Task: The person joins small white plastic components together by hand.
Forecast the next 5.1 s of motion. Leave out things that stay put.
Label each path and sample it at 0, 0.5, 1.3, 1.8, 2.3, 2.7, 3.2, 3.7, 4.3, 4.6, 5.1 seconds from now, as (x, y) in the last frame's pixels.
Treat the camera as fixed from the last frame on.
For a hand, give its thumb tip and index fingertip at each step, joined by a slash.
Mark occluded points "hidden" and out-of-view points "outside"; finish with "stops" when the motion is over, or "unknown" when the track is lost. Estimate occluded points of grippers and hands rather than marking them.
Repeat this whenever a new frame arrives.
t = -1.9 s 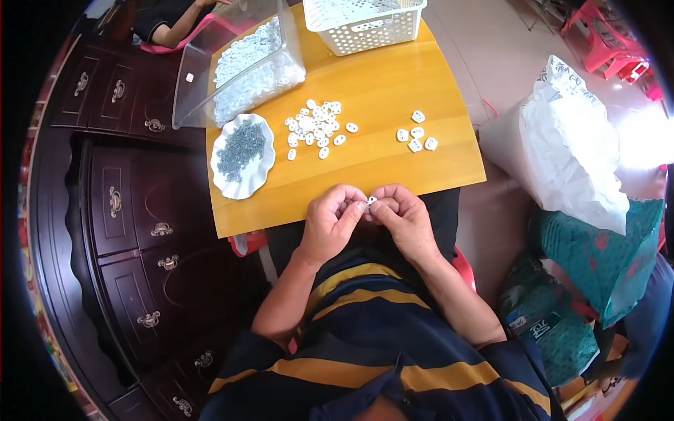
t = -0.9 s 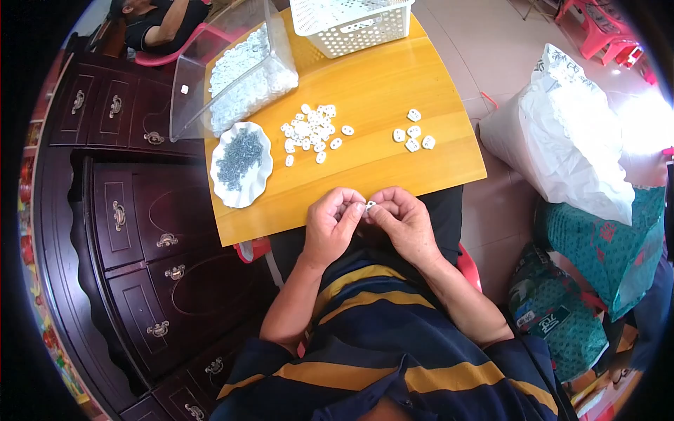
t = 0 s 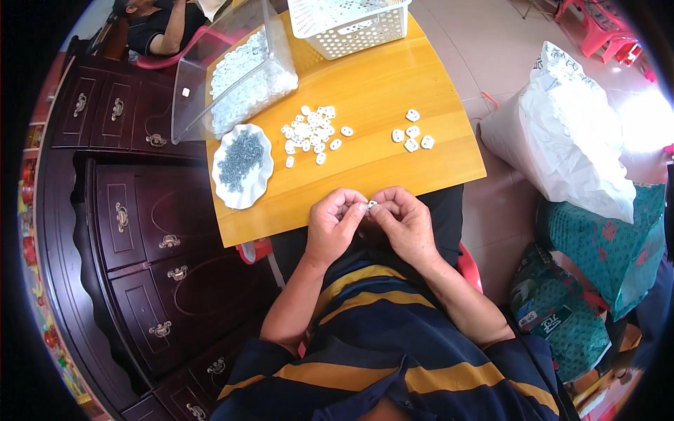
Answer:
small white plastic insert: (373, 204) (372, 203) (373, 199) (376, 199) (370, 204) (366, 206) (363, 210) (364, 213) (366, 213) (363, 212) (360, 216)
white oval two-hole shell: (320, 159) (320, 159) (321, 157) (348, 194) (357, 201) (357, 201) (358, 203) (362, 208) (364, 209) (363, 209) (359, 213)
left hand: (364, 203)/(365, 205) (363, 203)/(364, 203) (321, 160)/(313, 159) (350, 199)/(350, 186) (357, 209)/(358, 194) (356, 206)/(359, 192) (357, 208)/(362, 194) (359, 215)/(367, 200) (365, 217)/(368, 196) (365, 216)/(367, 197) (366, 220)/(364, 202)
right hand: (375, 208)/(375, 204) (375, 206)/(375, 203) (378, 198)/(376, 197) (380, 200)/(378, 198) (375, 204)/(371, 199) (372, 206)/(369, 202) (370, 207)/(366, 204) (370, 207)/(366, 206) (373, 206)/(364, 207) (373, 207)/(366, 209) (370, 207)/(363, 216)

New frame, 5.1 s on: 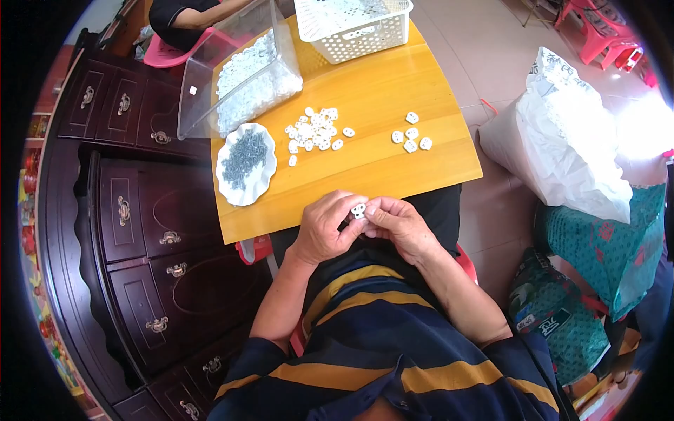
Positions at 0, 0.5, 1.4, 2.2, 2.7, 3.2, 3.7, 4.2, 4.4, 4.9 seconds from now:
small white plastic insert: (359, 214) (359, 212) (370, 208) (367, 181) (405, 156) stops
white oval two-hole shell: (358, 210) (360, 209) (369, 206) (367, 181) (405, 156) stops
left hand: (365, 218)/(364, 200) (365, 217)/(366, 198) (369, 210)/(370, 197) (372, 190)/(371, 179) (364, 161)/(363, 140) (302, 170)/(294, 154) (314, 159)/(309, 142) (321, 159)/(321, 142) (328, 159)/(327, 144) (344, 168)/(343, 162)
right hand: (370, 205)/(363, 214) (368, 207)/(363, 213) (376, 204)/(371, 209) (388, 193)/(384, 200) (396, 191)/(392, 199) (392, 191)/(390, 200) stops

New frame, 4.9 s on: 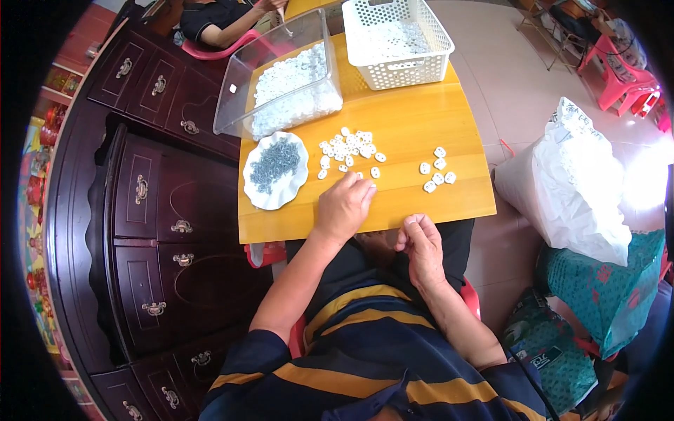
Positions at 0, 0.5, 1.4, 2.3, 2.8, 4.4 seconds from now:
small white plastic insert: hidden (390, 220) (364, 218) (348, 220) (356, 228) (369, 233)
white oval two-hole shell: hidden hidden (392, 204) (377, 209) stops
left hand: (371, 190)/(370, 184) (384, 220)/(386, 220) (359, 215)/(365, 218) (343, 217)/(350, 221) (350, 226)/(353, 228) (288, 178)/(287, 172)
right hand: (410, 218)/(406, 226) (395, 227)/(393, 222) (398, 206)/(403, 205) (388, 215)/(381, 212) (366, 231)/(367, 227) (370, 236)/(369, 231)

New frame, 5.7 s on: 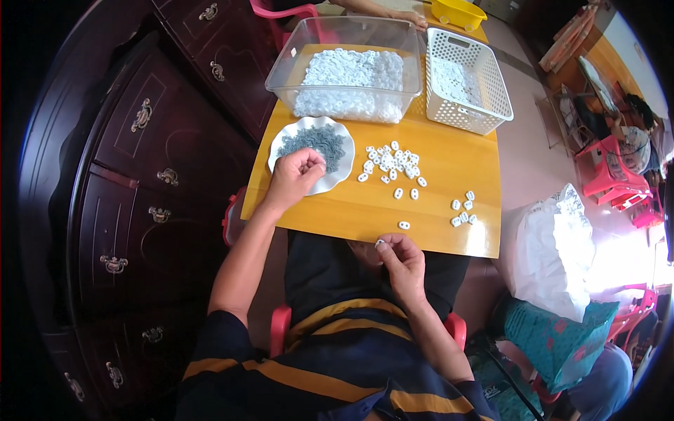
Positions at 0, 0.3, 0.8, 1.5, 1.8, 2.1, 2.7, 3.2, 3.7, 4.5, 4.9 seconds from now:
small white plastic insert: (379, 243) (379, 234) (377, 244) (380, 243) (382, 242) (385, 244) (400, 246) (404, 246) (405, 248) (427, 239) (429, 239)
left hand: (322, 167)/(320, 168) (358, 209)/(358, 208) (371, 239)/(373, 237) (352, 199)/(347, 200) (334, 193)/(336, 180) (377, 236)/(383, 229) (394, 240)/(393, 241) (403, 242)/(400, 243) (403, 244)/(401, 247) (404, 225)/(402, 215) (404, 222)/(402, 220)
right hand: (381, 246)/(380, 243) (382, 235)/(378, 233) (382, 237)/(375, 241) (386, 235)/(384, 237) (387, 231)/(381, 237) (391, 233)/(383, 239) (403, 246)/(399, 240) (405, 248)/(409, 241) (404, 249)/(411, 245) (431, 240)/(436, 239) (432, 240)/(437, 239)

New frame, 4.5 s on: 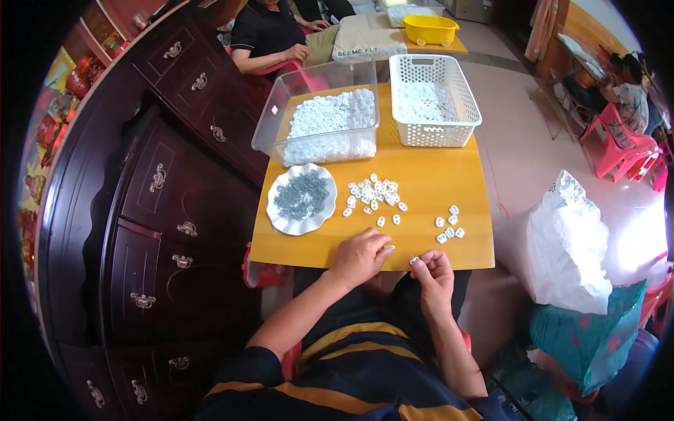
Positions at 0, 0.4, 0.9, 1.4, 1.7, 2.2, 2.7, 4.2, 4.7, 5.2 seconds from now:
white oval two-hole shell: (390, 247) (394, 246) (394, 246) (397, 240) (402, 243) (406, 251) (399, 257) (398, 274) (395, 255) (398, 259)
left hand: (391, 250)/(389, 241) (391, 247)/(390, 246) (391, 247)/(392, 247) (396, 241)/(398, 239) (400, 247)/(407, 236) (404, 255)/(409, 247) (402, 258)/(402, 257) (398, 282)/(402, 270) (395, 262)/(398, 248) (395, 266)/(401, 252)

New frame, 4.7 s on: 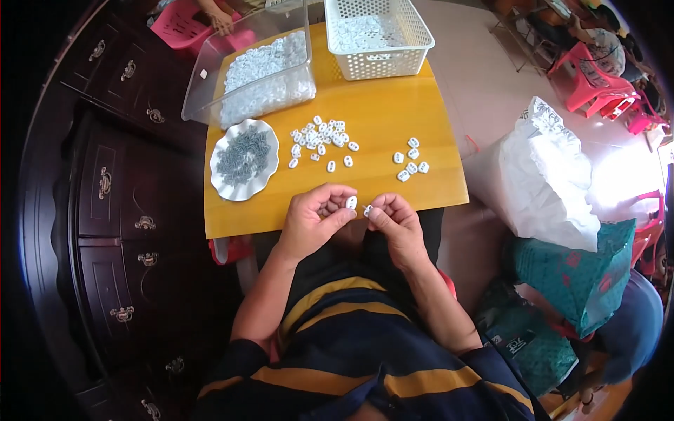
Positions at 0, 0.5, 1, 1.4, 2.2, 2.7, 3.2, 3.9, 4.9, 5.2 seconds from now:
small white plastic insert: (368, 210) (364, 214) (362, 216) (360, 216) (363, 215) (363, 215) (364, 215) (362, 217) (422, 178) hidden
white oval two-hole shell: (351, 203) (354, 207) (357, 212) (358, 212) (362, 212) (363, 212) (364, 212) (362, 215) (422, 178) hidden
left hand: (352, 212)/(353, 195) (353, 216)/(357, 199) (353, 219)/(359, 204) (356, 219)/(362, 205) (364, 223)/(366, 199) (363, 219)/(368, 201) (362, 219)/(367, 200) (362, 216)/(366, 206) (298, 192)/(295, 181) (251, 182)/(250, 178)
right hand: (374, 211)/(374, 206) (371, 214)/(370, 209) (367, 216)/(368, 211) (366, 215)/(367, 210) (371, 210)/(361, 212) (375, 209)/(365, 209) (376, 210)/(366, 210) (373, 212)/(366, 214) (426, 176)/(433, 179) (394, 169)/(399, 168)

